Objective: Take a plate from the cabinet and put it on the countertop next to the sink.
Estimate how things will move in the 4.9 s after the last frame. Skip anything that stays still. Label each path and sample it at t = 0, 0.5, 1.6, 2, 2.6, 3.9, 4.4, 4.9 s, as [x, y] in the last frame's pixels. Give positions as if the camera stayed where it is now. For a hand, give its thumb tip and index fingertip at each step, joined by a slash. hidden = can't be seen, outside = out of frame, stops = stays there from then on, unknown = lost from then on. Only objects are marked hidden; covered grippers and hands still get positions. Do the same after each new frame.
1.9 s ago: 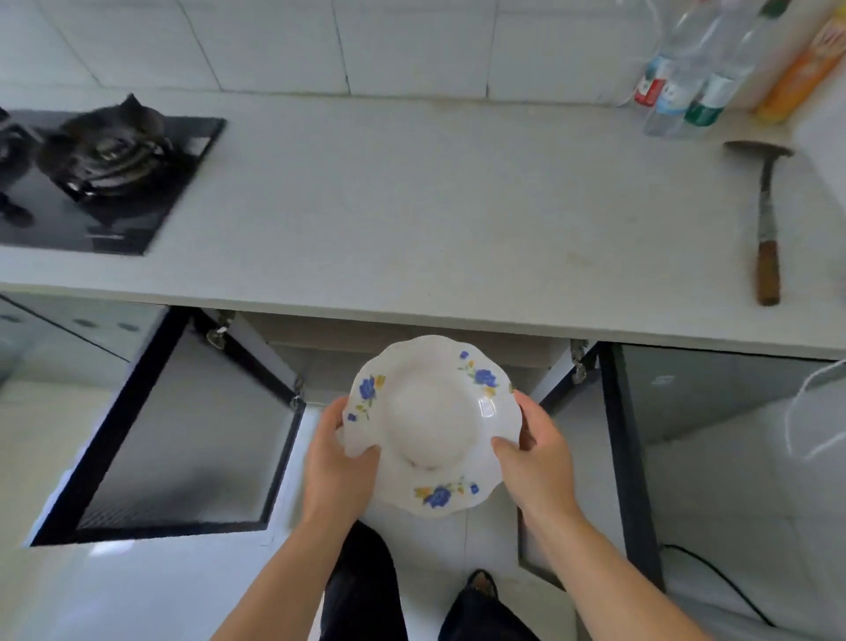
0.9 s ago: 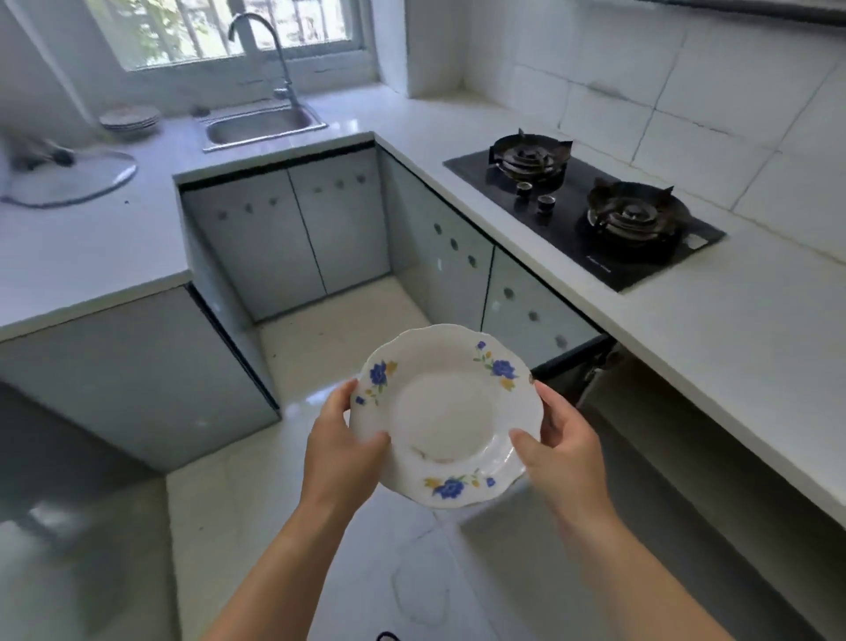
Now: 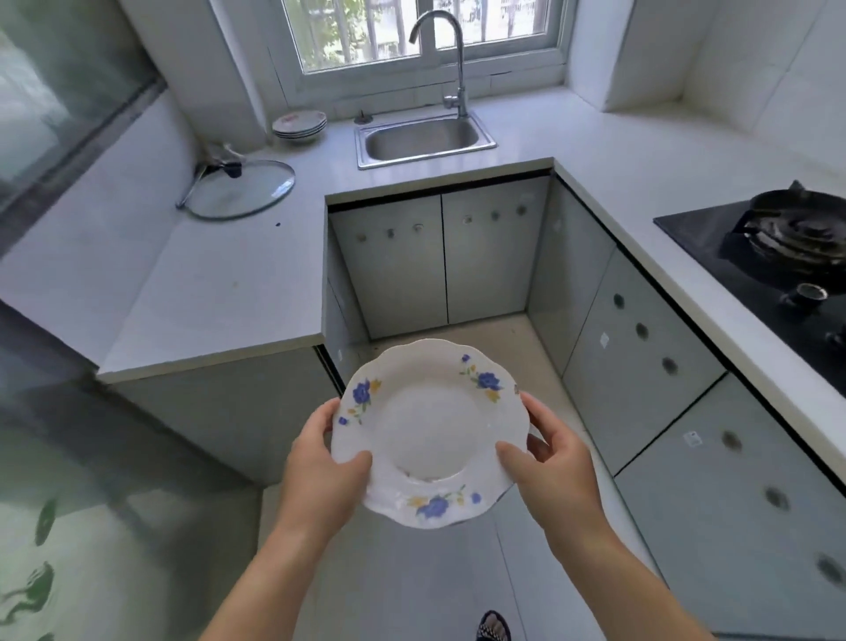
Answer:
white plate with blue flowers: [430, 431] [373, 277] [377, 131] [342, 116] [314, 95] [300, 111] [300, 120] [299, 120]
left hand: [363, 457]/[351, 396] [325, 289]/[312, 256] [349, 135]/[337, 121] [319, 122]/[309, 111] [294, 105]/[287, 97] [283, 115]/[281, 109] [282, 124]/[278, 121] [284, 123]/[276, 121]
right hand: [502, 450]/[508, 392] [422, 274]/[427, 240] [407, 125]/[405, 105] [369, 108]/[364, 90] [337, 87]/[328, 69] [321, 105]/[316, 97] [319, 110]/[316, 103] [317, 111]/[316, 103]

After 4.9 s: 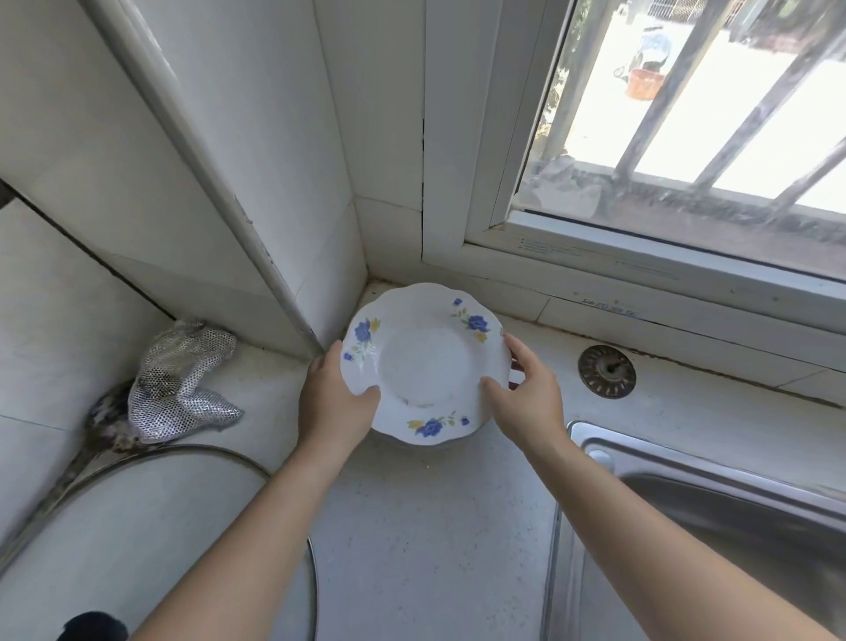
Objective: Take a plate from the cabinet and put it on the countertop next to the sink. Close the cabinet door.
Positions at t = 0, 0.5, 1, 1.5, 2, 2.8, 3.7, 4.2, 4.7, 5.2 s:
left hand: [373, 386]/[358, 348] [388, 408]/[352, 351] [419, 601]/[395, 527] outside unknown
right hand: [491, 381]/[498, 330] [486, 395]/[511, 344] outside/[545, 532] outside unknown

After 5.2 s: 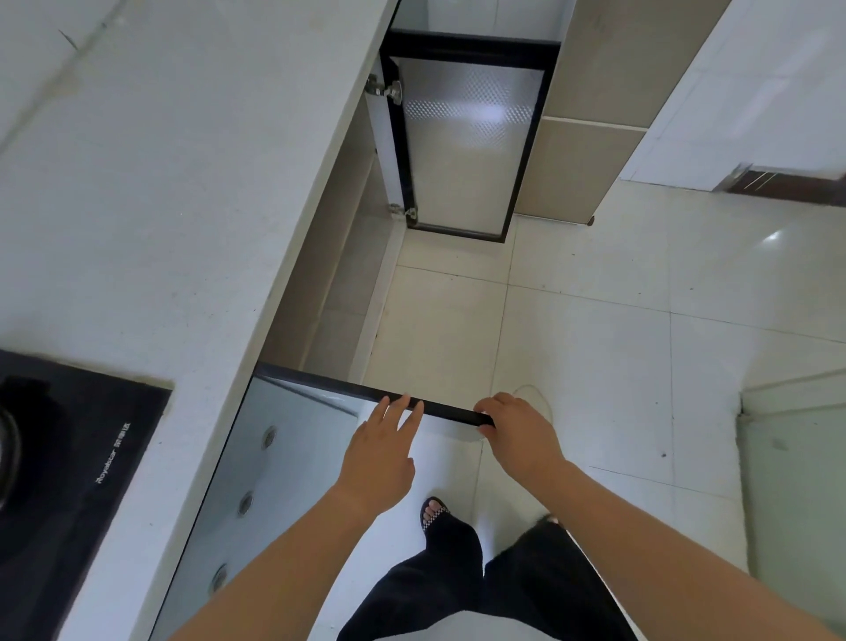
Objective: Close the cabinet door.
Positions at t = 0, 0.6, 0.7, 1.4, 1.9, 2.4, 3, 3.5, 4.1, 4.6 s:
black-framed grey cabinet door: [360, 410] [362, 372] [360, 364] [352, 325] [333, 302] [331, 278] [340, 268] stops
black-framed grey cabinet door: [464, 143] [464, 143] [464, 143] [464, 143] [464, 143] [464, 143] [464, 143] [458, 147] [455, 164] [446, 178]
left hand: [417, 446]/[420, 392] [429, 345]/[422, 300] [426, 327]/[417, 287] [383, 276]/[366, 238] [352, 263]/[337, 226] [350, 242]/[332, 209] [417, 99]/[407, 75] [482, 18]/[481, 9] [488, 43]/[490, 36] [470, 71]/[478, 61]
right hand: [482, 418]/[473, 405] [480, 302]/[471, 302] [473, 282]/[465, 284] [423, 230]/[401, 198] [376, 219]/[354, 186] [376, 188]/[353, 156] [474, 64]/[469, 41] [529, 10]/[532, 17] [533, 32]/[535, 43] [513, 73]/[513, 84]

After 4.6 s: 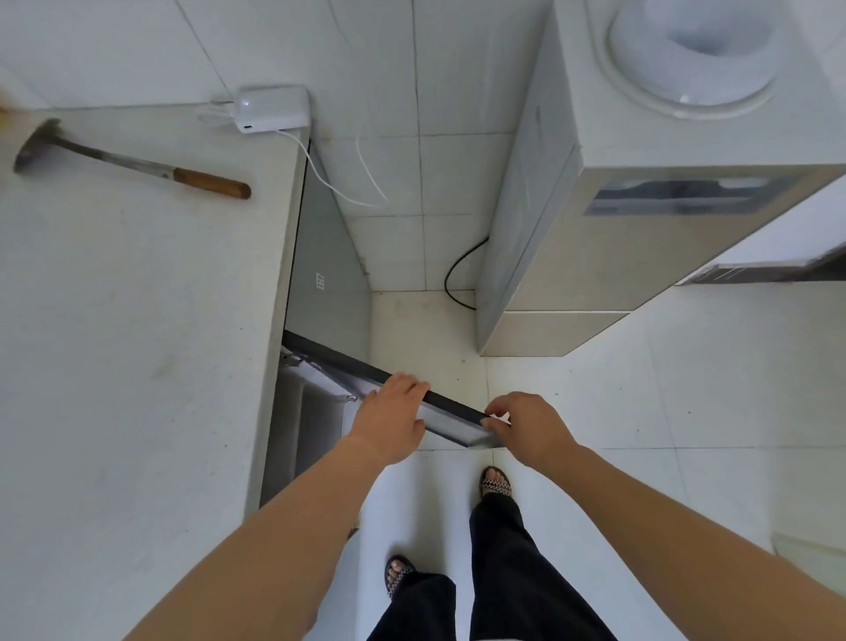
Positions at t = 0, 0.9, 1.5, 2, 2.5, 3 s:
black-framed grey cabinet door: [400, 397] [340, 429] [351, 458] [340, 454] [316, 454] [316, 454]
left hand: [420, 414]/[427, 378] [370, 475]/[327, 444] [345, 516]/[295, 499] [387, 550]/[326, 569] [340, 576]/[275, 585] [315, 606]/[251, 597]
right hand: [484, 413]/[485, 408] [386, 392]/[376, 383] [322, 449]/[287, 457] [347, 477]/[305, 498] [323, 494]/[267, 506] [318, 518]/[266, 508]

